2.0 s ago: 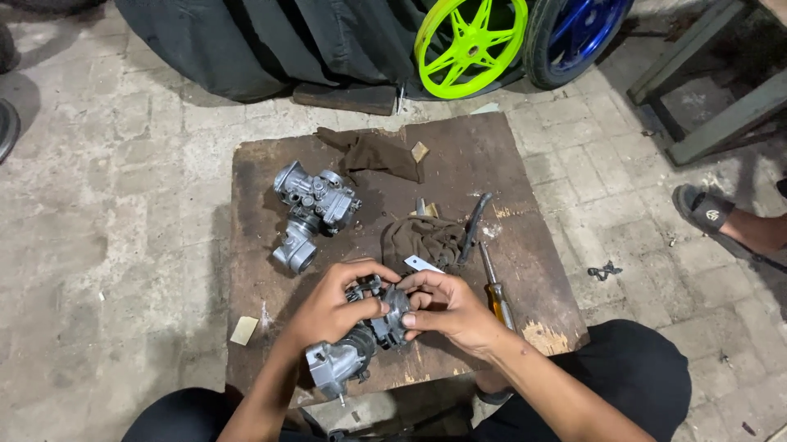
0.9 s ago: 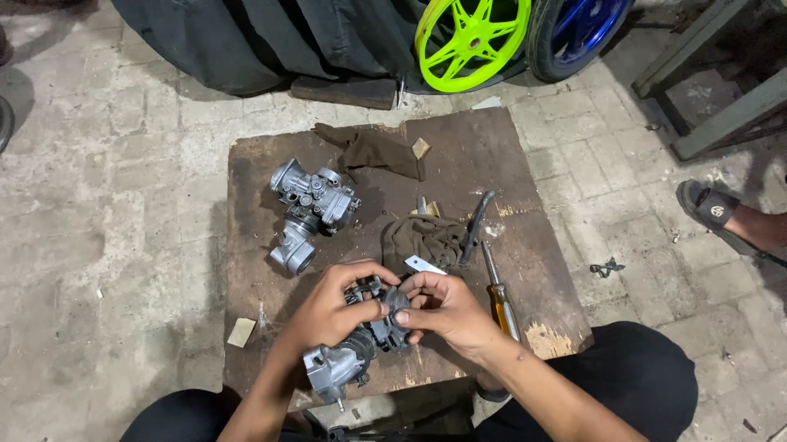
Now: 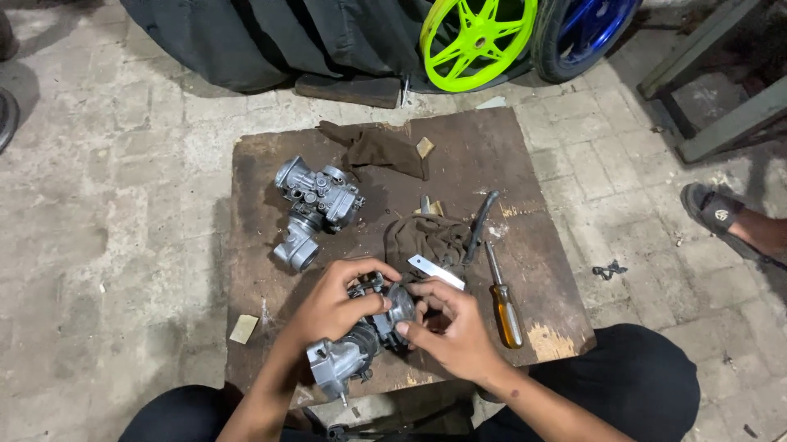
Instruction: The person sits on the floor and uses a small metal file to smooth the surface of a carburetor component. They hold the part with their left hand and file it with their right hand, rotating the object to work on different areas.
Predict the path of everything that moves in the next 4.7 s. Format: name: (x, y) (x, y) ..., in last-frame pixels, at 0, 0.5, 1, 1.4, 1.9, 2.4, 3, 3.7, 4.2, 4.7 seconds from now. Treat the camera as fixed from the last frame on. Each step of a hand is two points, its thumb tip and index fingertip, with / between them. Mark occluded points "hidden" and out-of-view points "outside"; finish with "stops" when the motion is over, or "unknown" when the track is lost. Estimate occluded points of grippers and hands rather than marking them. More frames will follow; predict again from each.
left hand: (381, 305)/(399, 282) (384, 309)/(400, 288) (379, 312)/(400, 290) (385, 312)/(401, 290) (387, 311)/(401, 288) (384, 314)/(401, 289) (391, 314)/(402, 287) (385, 306)/(400, 288) (387, 305)/(400, 288) (383, 282)/(400, 271)
right hand: (404, 329)/(405, 293) (396, 315)/(400, 298) (400, 322)/(401, 303) (412, 329)/(402, 303) (414, 335)/(410, 295) (403, 343)/(406, 307) (397, 322)/(407, 302) (399, 319)/(406, 301) (395, 313)/(404, 304) (410, 296)/(417, 302)

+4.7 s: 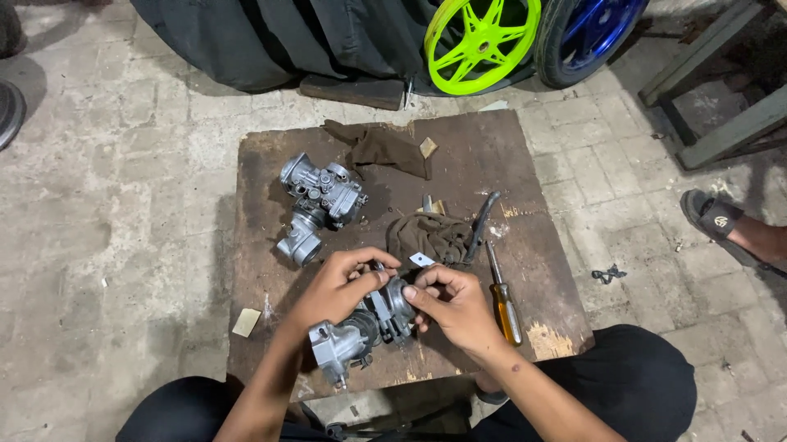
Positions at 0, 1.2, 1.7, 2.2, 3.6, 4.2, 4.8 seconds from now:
grey metal carburetor with round domed cap: (366, 322) (363, 314) (363, 311) (359, 311) (361, 300) (368, 294) (375, 289)
left hand: (383, 276)/(400, 266) (343, 268)/(372, 251) (379, 333)/(384, 285) (365, 322)/(377, 279) (358, 341)/(360, 289) (370, 269)/(356, 239) (377, 266)/(370, 241)
right hand: (409, 291)/(416, 297) (422, 294)/(420, 290) (421, 305)/(415, 293) (417, 313)/(412, 306) (416, 311)/(413, 309) (406, 339)/(409, 342) (412, 309)/(412, 307)

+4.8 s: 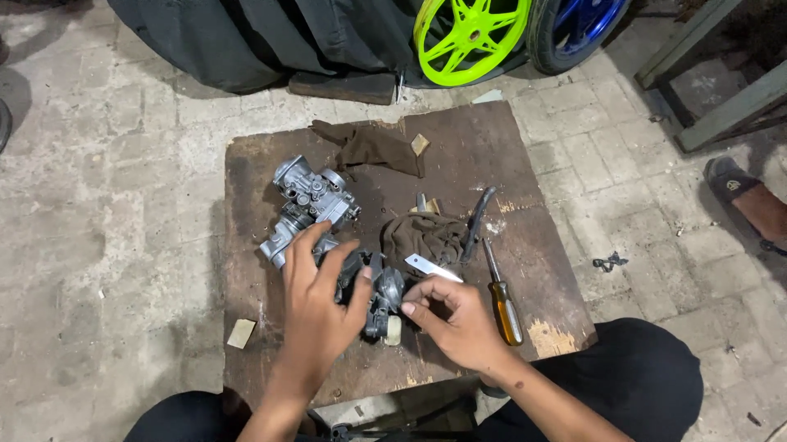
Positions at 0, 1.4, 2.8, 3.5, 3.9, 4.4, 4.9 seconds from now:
grey metal carburetor with round domed cap: (366, 295) (375, 304) (394, 282) (389, 273) stops
left hand: (366, 271)/(359, 245) (386, 261)/(390, 247) (402, 314)/(390, 258) (411, 313)/(393, 247) (402, 310)/(396, 252) stops
right hand: (406, 312)/(406, 309) (400, 330)/(398, 306) (417, 269)/(407, 266) (427, 291)/(397, 258) (416, 330)/(401, 282) (399, 355)/(398, 280) (405, 355)/(406, 286)

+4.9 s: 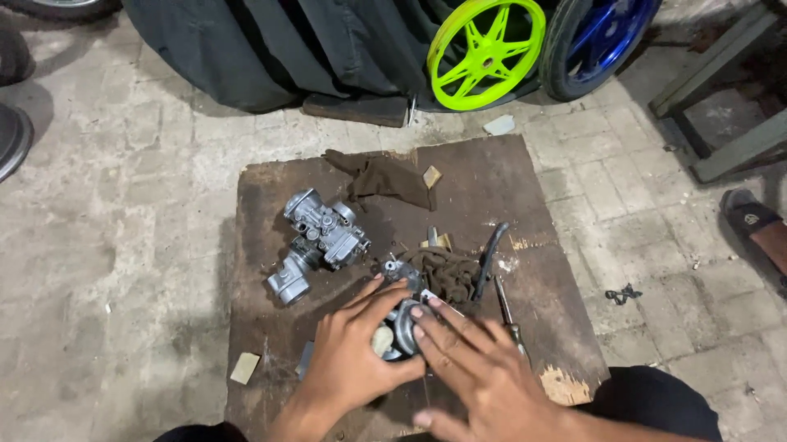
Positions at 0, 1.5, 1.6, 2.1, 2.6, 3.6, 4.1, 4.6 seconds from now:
left hand: (417, 361)/(408, 295) (427, 359)/(411, 295) (429, 362)/(417, 302) (427, 361)/(420, 313) (426, 361)/(420, 316) (430, 355)/(425, 322) (424, 360)/(423, 327) (426, 364)/(423, 328)
right hand: (418, 413)/(420, 335) (441, 372)/(418, 332) (438, 373)/(419, 330) (417, 405)/(414, 315) (430, 419)/(427, 316) (440, 367)/(440, 349) (438, 371)/(432, 361) (437, 376)/(438, 364)

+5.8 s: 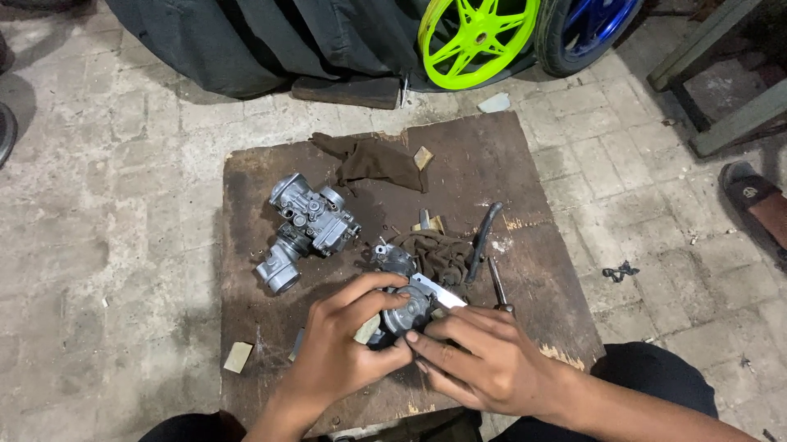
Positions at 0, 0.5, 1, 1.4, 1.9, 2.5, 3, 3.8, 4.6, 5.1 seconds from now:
left hand: (408, 346)/(405, 306) (408, 343)/(406, 305) (414, 356)/(418, 315) (408, 354)/(418, 316) (405, 356)/(415, 317) (424, 355)/(420, 322) (407, 350)/(414, 312) (406, 353)/(413, 314) (414, 350)/(417, 316) (409, 357)/(416, 314)
right hand: (422, 363)/(412, 338) (424, 355)/(422, 340) (436, 367)/(438, 354) (431, 364)/(443, 362) (427, 363)/(438, 356) (427, 355)/(445, 352) (428, 358)/(436, 350) (424, 361)/(428, 351) (428, 351)/(443, 334) (422, 363)/(428, 356)

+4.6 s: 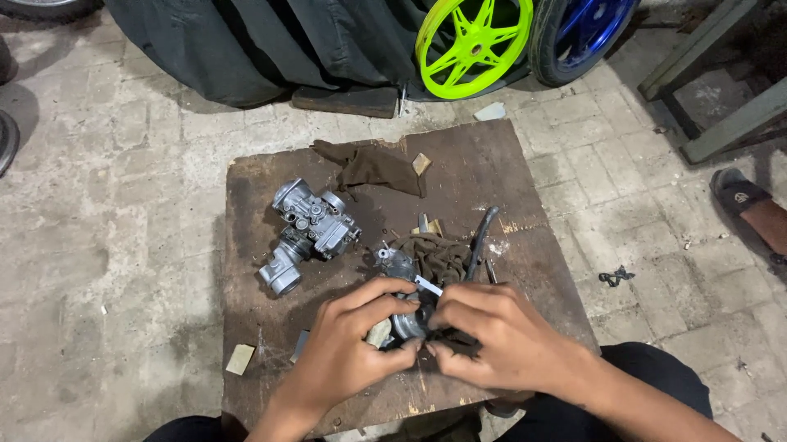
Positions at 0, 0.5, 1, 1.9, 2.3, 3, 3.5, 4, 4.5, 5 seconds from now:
left hand: (413, 346)/(416, 313) (408, 353)/(414, 311) (401, 352)/(414, 314) (403, 355)/(414, 315) (416, 350)/(420, 311) (414, 351)/(416, 299) (400, 334)/(421, 307) (414, 376)/(421, 294) (425, 361)/(416, 281) (425, 363)/(419, 284)
right hand: (427, 347)/(441, 330) (421, 359)/(427, 352) (425, 357)/(436, 355) (417, 354)/(428, 349) (438, 312)/(447, 311) (420, 317)/(425, 309) (418, 316)/(427, 304) (417, 315)/(429, 303) (420, 336)/(417, 303) (416, 311)/(419, 304)

